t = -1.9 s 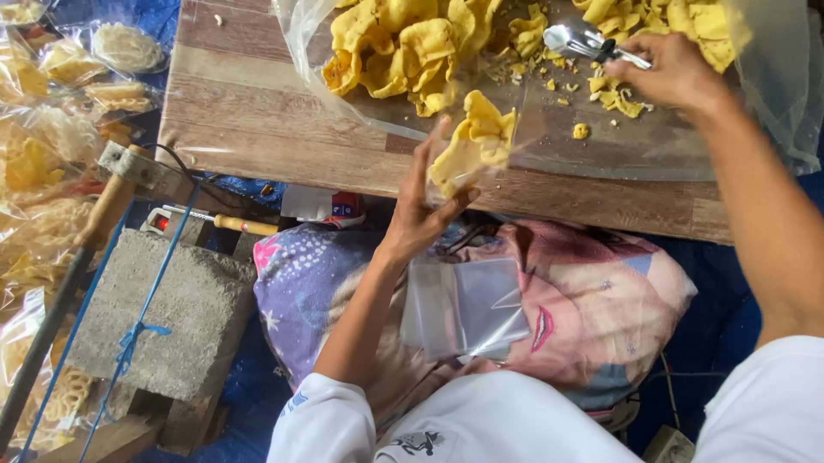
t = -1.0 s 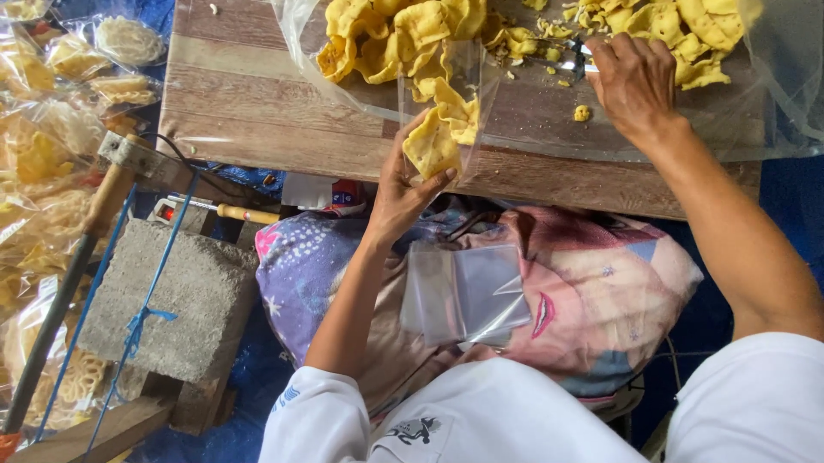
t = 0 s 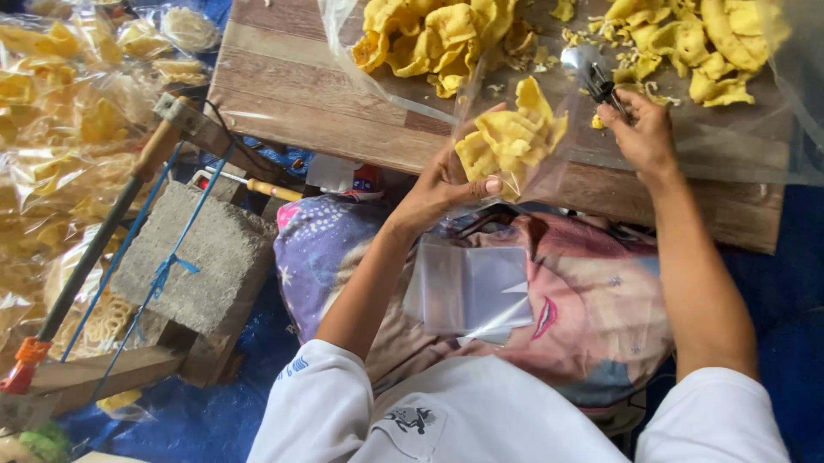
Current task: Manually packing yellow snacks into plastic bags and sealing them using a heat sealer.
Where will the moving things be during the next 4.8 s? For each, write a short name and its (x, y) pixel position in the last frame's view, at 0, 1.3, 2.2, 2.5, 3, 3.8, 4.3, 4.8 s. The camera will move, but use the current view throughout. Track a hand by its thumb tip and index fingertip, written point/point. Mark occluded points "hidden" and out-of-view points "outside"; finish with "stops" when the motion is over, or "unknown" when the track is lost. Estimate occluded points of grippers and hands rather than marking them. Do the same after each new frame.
metal tongs with black band: (596, 82) (561, 111) stops
clear plastic snack bag: (512, 134) (274, 226) (220, 261) (164, 253) (175, 267) (174, 272) (214, 245) (405, 213)
left hand: (500, 191)/(502, 112) (181, 219)/(205, 221) (163, 296)/(126, 276) (133, 305)/(113, 303) (114, 312)/(119, 335) (116, 313)/(116, 337) (202, 263)/(146, 257) (348, 231)/(345, 217)
right hand: (602, 114)/(616, 91) (305, 159)/(321, 171) (248, 201)/(225, 174) (203, 210)/(213, 202) (172, 200)/(176, 196) (167, 204)/(172, 204) (233, 214)/(232, 207) (435, 173)/(445, 171)

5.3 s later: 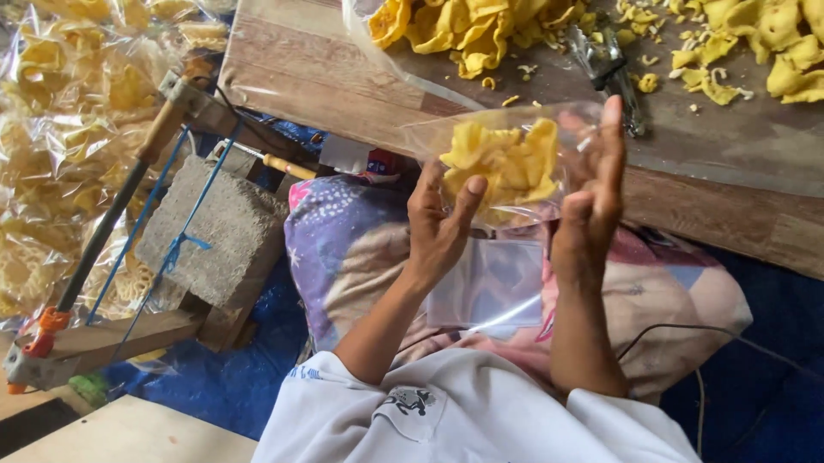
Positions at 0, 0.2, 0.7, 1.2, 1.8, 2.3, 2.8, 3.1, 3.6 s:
metal tongs with black band: (608, 77) (608, 77) (608, 77) (608, 77) (608, 77) (608, 77) (612, 37) outside hidden
clear plastic snack bag: (505, 162) (512, 173) (483, 127) hidden hidden hidden hidden hidden hidden
clear plastic snack bag: hidden hidden hidden (510, 289) (471, 284) (512, 196) (441, 132) (449, 140) (480, 95)
left hand: (484, 183)/(475, 155) (491, 194)/(472, 152) (414, 231)/(414, 173) (536, 346)/(533, 311) (493, 288)/(493, 284) (458, 208)/(459, 209) (398, 177)/(405, 166) (394, 169)/(400, 177) (417, 138)/(432, 141)
right hand: (582, 203)/(617, 102) (549, 201)/(538, 165) (504, 169)/(509, 140) (106, 206)/(100, 167) (464, 266)/(454, 244) (554, 174)/(554, 182) (603, 61)/(631, 21) (583, 3)/outside unknown

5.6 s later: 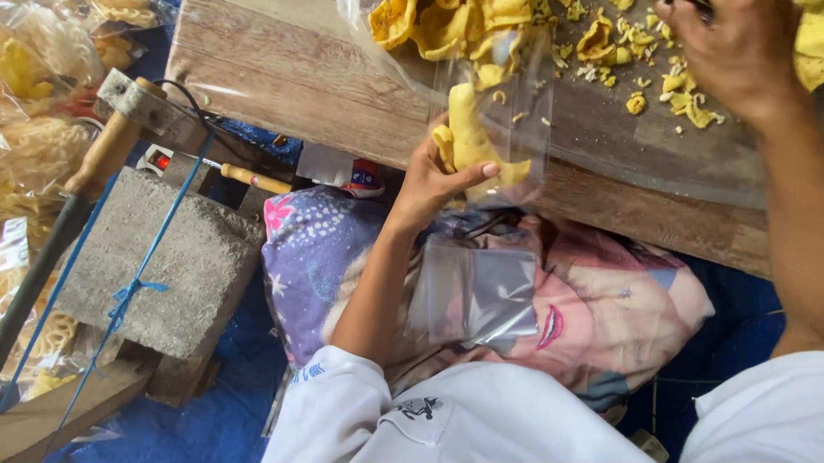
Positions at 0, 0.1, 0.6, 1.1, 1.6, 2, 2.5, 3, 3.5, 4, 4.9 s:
metal tongs with black band: (695, 6) (738, 28) (657, 93) (638, 102) stops
clear plastic snack bag: (492, 135) (501, 126) (551, 151) (551, 182) (423, 218) (304, 277) (189, 335) (174, 329) (177, 331) (340, 378) hidden
left hand: (492, 172)/(477, 118) (506, 174)/(488, 106) (551, 186)/(531, 97) (502, 166)/(508, 137) (340, 219)/(316, 175) (240, 333)/(222, 324) (95, 406)/(98, 426) (81, 406)/(94, 430) (92, 403)/(99, 428) (438, 309)/(431, 276) (495, 351)/(504, 317)
right hand: outside/(688, 13) (700, 33)/outside (665, 117)/(678, 71) (613, 118)/(602, 120) (480, 138)/(508, 103) (348, 213)/(331, 186) (170, 254)/(185, 244) (154, 237)/(156, 231) (153, 249)/(154, 243) (287, 273)/(291, 271) (548, 237)/(533, 232)

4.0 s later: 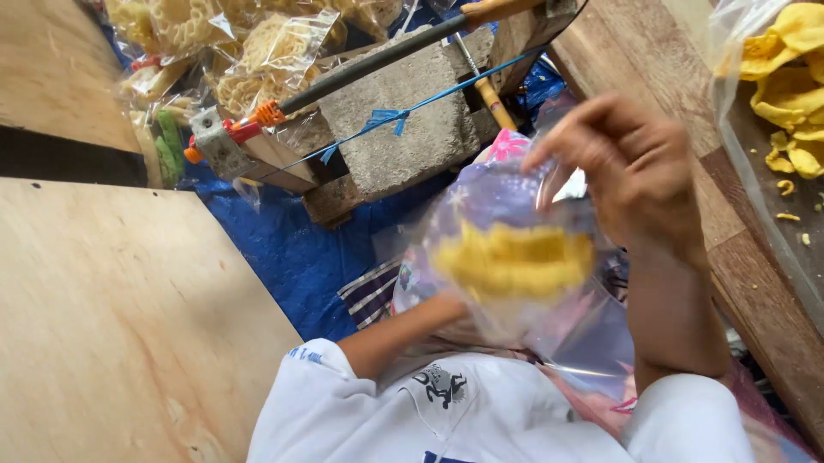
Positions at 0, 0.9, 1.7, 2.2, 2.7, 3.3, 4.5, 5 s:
clear plastic snack bag: hidden (674, 357) (686, 365) outside (778, 159) (763, 123) (764, 170) (781, 162)
left hand: (524, 299)/(546, 269) (542, 370)/(574, 352) (590, 333)/(593, 332) (681, 252)/(686, 248) (641, 140)/(643, 141) (629, 129)/(636, 134) (650, 158)/(667, 156) (657, 161)/(675, 142)
right hand: (561, 143)/(563, 145) (746, 311)/(734, 296) (724, 320)/(714, 302) outside outside outside outside outside

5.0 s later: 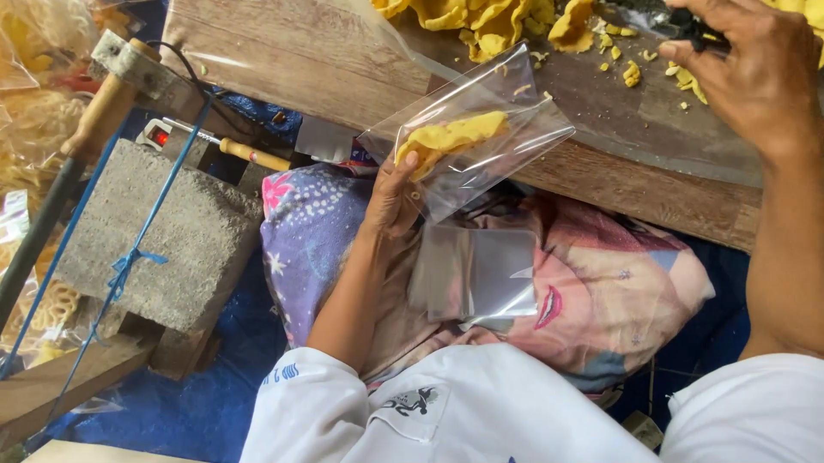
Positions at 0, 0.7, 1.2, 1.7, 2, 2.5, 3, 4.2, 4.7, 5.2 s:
metal tongs with black band: (669, 23) outside outside (562, 123) (645, 108) (696, 9) (658, 7) (644, 48) (577, 65) (577, 65)
clear plastic snack bag: (463, 139) (452, 121) (449, 120) (494, 154) (482, 151) (474, 158) (476, 146) (470, 122) (428, 103) (323, 217)
left hand: (416, 159)/(421, 127) (393, 140)/(412, 116) (406, 145)/(417, 122) (426, 165)/(449, 143) (417, 157)/(447, 148) (406, 155)/(427, 152) (418, 167)/(436, 141) (415, 156)/(433, 131) (307, 173)/(391, 118) (195, 209)/(223, 194)
right hand: (670, 42)/outside outside outside (580, 132)/(566, 92) (653, 130)/(648, 59) (678, 15)/outside (653, 27)/outside (631, 61)/outside (496, 61)/(487, 55) (351, 105)/(349, 125)

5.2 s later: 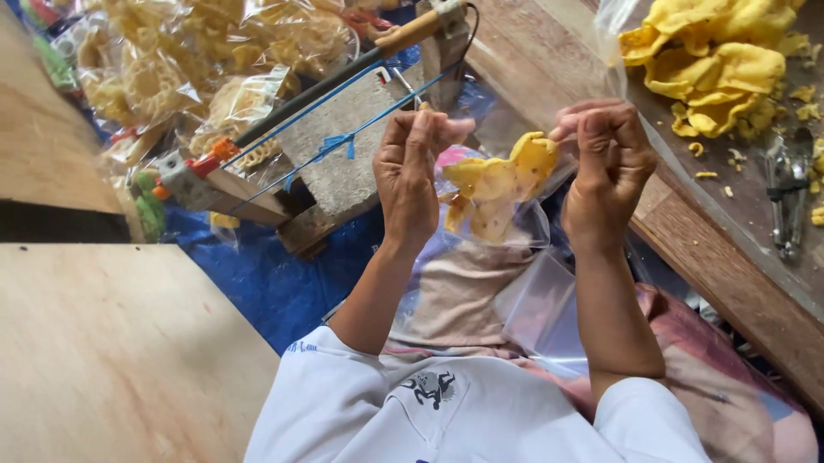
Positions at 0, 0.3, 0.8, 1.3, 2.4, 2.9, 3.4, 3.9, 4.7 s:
clear plastic snack bag: (500, 183) (429, 180) (351, 152) (334, 147) (333, 49) hidden hidden hidden hidden
clear plastic snack bag: hidden hidden hidden hidden (554, 323) (554, 323) (553, 328) (552, 326) (735, 257)
left hand: (419, 119)/(440, 121) (346, 155)/(345, 144) (288, 162)/(274, 161) (263, 153)/(253, 173) (531, 305)/(521, 301) (518, 385)/(520, 362) (518, 354)/(514, 347) (511, 365)/(508, 365) (617, 217)/(611, 223)
right hand: (594, 109)/(571, 126) (501, 118)/(492, 105) (396, 104)/(407, 97) (374, 76)/(377, 76) (580, 78)/(569, 34) (617, 269)/(606, 280) (597, 306)/(596, 299) (594, 307)/(590, 301) outside/(813, 277)

